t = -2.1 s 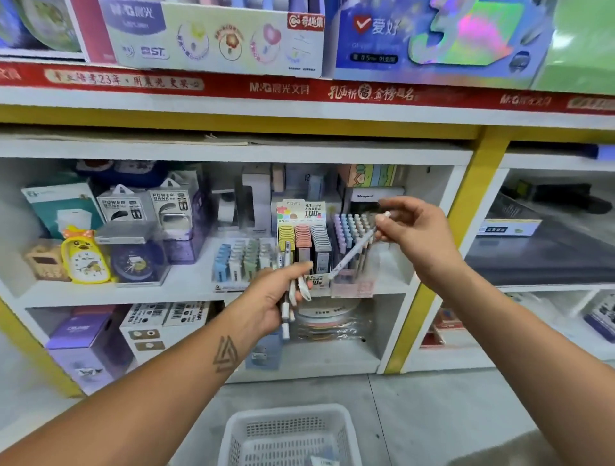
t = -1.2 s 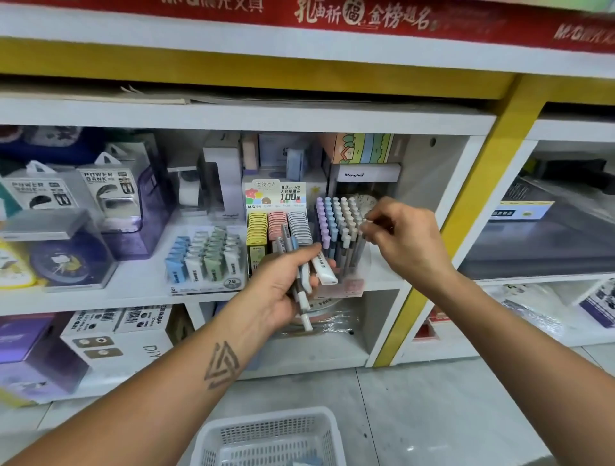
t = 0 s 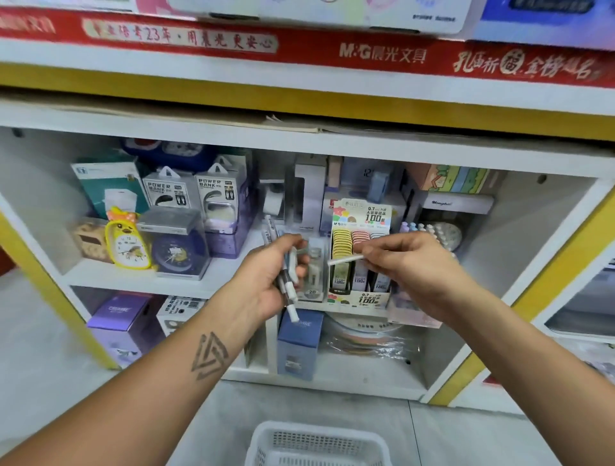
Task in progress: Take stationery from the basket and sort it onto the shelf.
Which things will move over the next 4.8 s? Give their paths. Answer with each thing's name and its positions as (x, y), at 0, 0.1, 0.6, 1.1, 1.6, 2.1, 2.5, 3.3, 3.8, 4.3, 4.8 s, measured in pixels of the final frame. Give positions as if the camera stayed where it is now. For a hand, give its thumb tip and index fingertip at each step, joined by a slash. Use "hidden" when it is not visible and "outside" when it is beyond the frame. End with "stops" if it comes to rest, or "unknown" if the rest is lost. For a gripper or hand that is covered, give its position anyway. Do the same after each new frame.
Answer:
white eraser: (346, 259) (336, 251) (304, 235) (316, 226) (315, 247) hidden hidden hidden hidden hidden hidden
white eraser: (292, 263) (269, 262) (247, 248) (259, 248) (265, 253) (275, 252) (275, 236) (317, 224) (314, 243) hidden hidden
blue eraser: hidden hidden hidden hidden hidden (261, 243) (270, 251) (262, 249) (262, 246) (278, 233) (276, 225)
pale pink pen: hidden hidden hidden hidden hidden hidden hidden hidden hidden (260, 230) (230, 242)
gray pen: (283, 279) (263, 277) (242, 264) (252, 264) (256, 273) (254, 273) (263, 267) (257, 272) (255, 274) (259, 270) (237, 265)
left hand: (303, 240)/(306, 246) (282, 240)/(285, 243) (258, 228)/(262, 233) (265, 233)/(268, 235) (269, 241)/(272, 242) (279, 234)/(279, 238) (283, 225)/(288, 229) (266, 239)/(271, 240) (268, 242)/(273, 243) (279, 229)/(276, 233) (250, 230)/(251, 227)
right hand: (360, 254)/(355, 246) (348, 254)/(342, 239) (317, 223)/(319, 227) (328, 214)/(324, 212) (323, 237)/(317, 238) (320, 240)/(313, 241) (286, 232)/(279, 222) (324, 212)/(322, 211) (321, 233)/(311, 232) (283, 215)/(284, 231) (291, 217)/(289, 210)

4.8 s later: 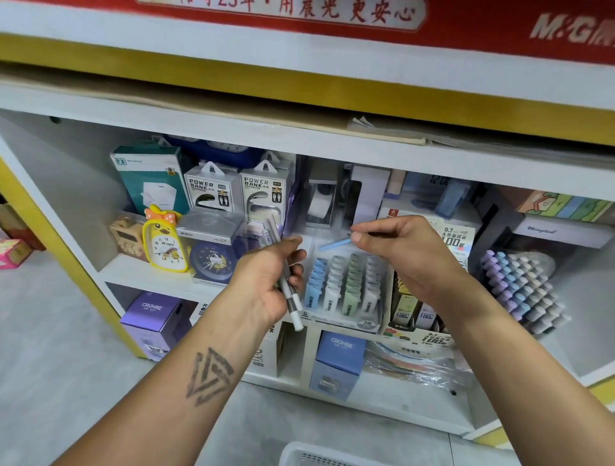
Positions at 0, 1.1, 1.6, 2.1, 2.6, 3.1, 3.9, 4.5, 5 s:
blue eraser: (335, 244) (324, 259) hidden hidden hidden hidden hidden hidden hidden
pale pink pen: (280, 259) (298, 273) (339, 263) (375, 257) (543, 305) (574, 349) hidden hidden hidden
gray pen: (286, 288) (292, 302) (325, 302) (341, 305) (446, 368) (470, 375) (502, 359) outside (578, 353)
gray pen: hidden hidden (332, 279) (347, 282) (456, 341) (477, 348) (482, 308) (481, 357) (506, 341)
green eraser: hidden hidden (312, 264) (375, 279) (440, 295) (446, 332) (453, 314) (453, 319) (442, 313)
left hand: (304, 248)/(305, 244) (310, 271)/(318, 262) (352, 267)/(360, 258) (365, 242)/(364, 255) (486, 320)/(490, 325) (495, 350)/(490, 329) (501, 314)/(500, 298) (484, 307)/(499, 311) (477, 306)/(481, 308)
right hand: (354, 236)/(352, 227) (332, 249)/(318, 240) (341, 247)/(334, 254) (391, 271)/(387, 265) outside (598, 328)/(591, 325) (515, 357)/(518, 344) outside (587, 334)/(580, 321)

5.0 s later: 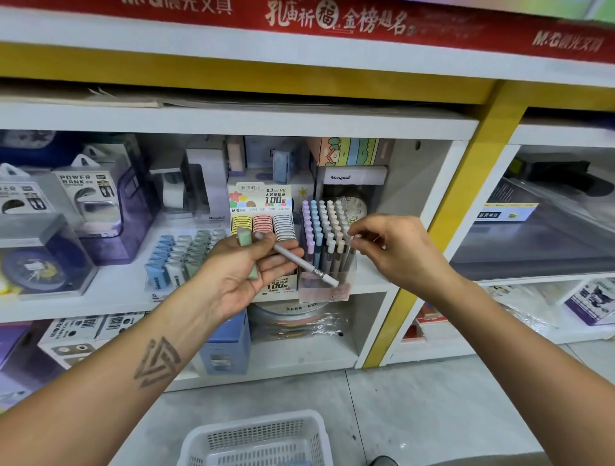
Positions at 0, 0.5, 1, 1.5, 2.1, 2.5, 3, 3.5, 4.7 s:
gray pen: (300, 261) (303, 246) (318, 242) (325, 258) (313, 258) hidden hidden hidden hidden
green eraser: (248, 253) (244, 249) (276, 254) (272, 272) (277, 265) (225, 250) (194, 229) (193, 227) hidden
left hand: (276, 240)/(275, 240) (276, 235)/(271, 231) (295, 250)/(295, 265) (281, 255)/(290, 264) (275, 251)/(278, 243) (219, 232)/(224, 227) (164, 264)/(184, 244) (189, 279)/(196, 239) (176, 287)/(194, 270)
right hand: (352, 241)/(348, 233) (341, 222)/(340, 230) (348, 208)/(347, 193) (326, 244)/(330, 242) (306, 233)/(304, 234) (222, 232)/(221, 220) (208, 216)/(203, 210) (211, 206)/(200, 206) (199, 260)/(189, 256)

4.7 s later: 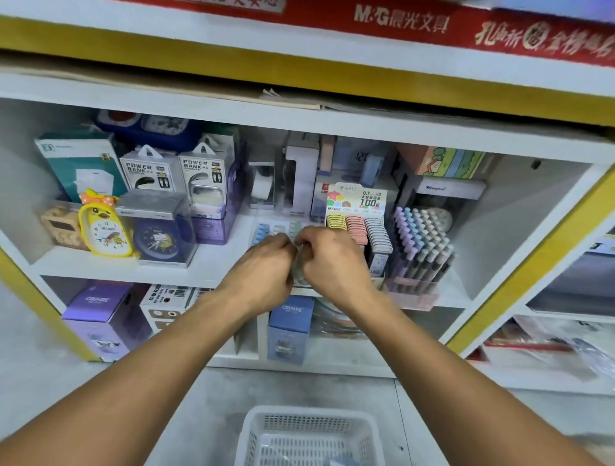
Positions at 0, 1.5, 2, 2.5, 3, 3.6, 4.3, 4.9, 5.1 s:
pink eraser: hidden outside outside outside outside outside (310, 440) (320, 329) (312, 274)
white eraser: hidden hidden hidden hidden hidden outside (289, 424) (265, 308) (259, 262)
green eraser: hidden hidden hidden hidden hidden hidden (283, 417) (273, 352) (269, 326)
blue eraser: hidden hidden hidden hidden outside hidden hidden (251, 332) (250, 283)
left hand: (281, 273)/(294, 259) outside outside outside outside (307, 464)/outside (305, 429)/(296, 424) (296, 291)/(282, 296) (281, 242)/(275, 251)
right hand: (308, 251)/(295, 246) outside/(344, 464) outside outside outside outside/(315, 464) (313, 429)/(316, 421) (336, 299)/(337, 294) (328, 253)/(330, 250)

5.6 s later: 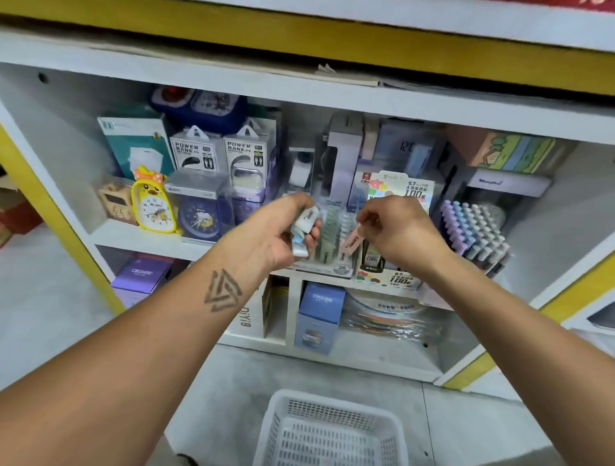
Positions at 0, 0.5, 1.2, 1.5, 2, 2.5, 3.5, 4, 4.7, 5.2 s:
pink eraser: (353, 240) (346, 257) stops
white eraser: (307, 220) (308, 222) (329, 232) (343, 200) (323, 198) (316, 219) hidden hidden hidden hidden
green eraser: (298, 233) (301, 237) (315, 239) (288, 214) (289, 215) (294, 210) (341, 187) (334, 199) (330, 211) hidden
blue eraser: (298, 241) (298, 246) (308, 241) (283, 222) (282, 225) (284, 222) (295, 218) (299, 219) (302, 218) (313, 199)
white eraser: hidden hidden (302, 205) (287, 201) (260, 193) (264, 196) (271, 193) (276, 195) (278, 195) (286, 188)
white eraser: hidden hidden hidden hidden hidden (280, 235) (292, 231) (297, 233) (300, 231) (310, 217)
left hand: (317, 211)/(321, 217) (314, 208)/(322, 217) (334, 213)/(334, 218) (293, 194)/(299, 201) (285, 202)/(290, 202) (291, 206)/(291, 199) (296, 199)/(297, 195) (300, 202)/(303, 196) (303, 200)/(307, 197) (309, 191)/(314, 185)
right hand: (363, 225)/(358, 223) (350, 240)/(342, 238) (333, 216)/(334, 209) (361, 194)/(365, 187) (337, 191)/(331, 188) (328, 209)/(316, 206) (358, 179)/(348, 169) (357, 196)/(339, 189) (345, 207)/(332, 204) (318, 202)/(323, 197)

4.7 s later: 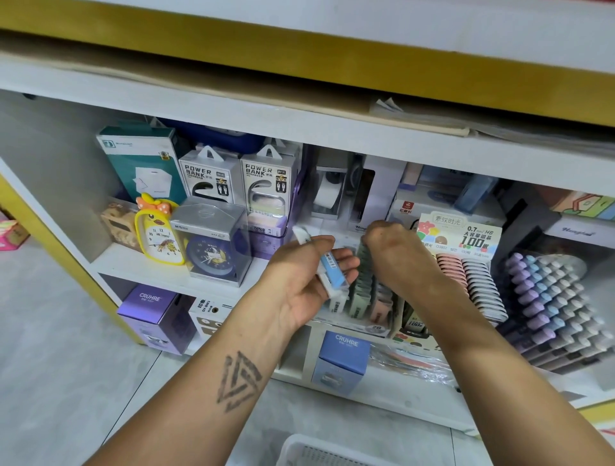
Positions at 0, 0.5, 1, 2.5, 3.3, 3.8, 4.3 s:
blue eraser: (332, 268) (348, 248) (349, 245) (332, 255) hidden hidden hidden
white eraser: (304, 238) (314, 231) (296, 258) (311, 248) (374, 227) (357, 233) (351, 248)
white eraser: (329, 284) (341, 269) (300, 277) (294, 291) (317, 274) (312, 272) (320, 266)
left hand: (334, 246)/(338, 242) (343, 236)/(349, 229) (304, 235)/(309, 235) (303, 245)/(309, 243) (304, 244)/(311, 237) (313, 252)/(321, 241) (322, 250)/(322, 240)
right hand: (382, 249)/(366, 243) (354, 256)/(360, 247) (367, 236)/(364, 232) (341, 247)/(329, 237) (393, 217)/(394, 212) (368, 226)/(365, 221) (360, 235)/(358, 235)

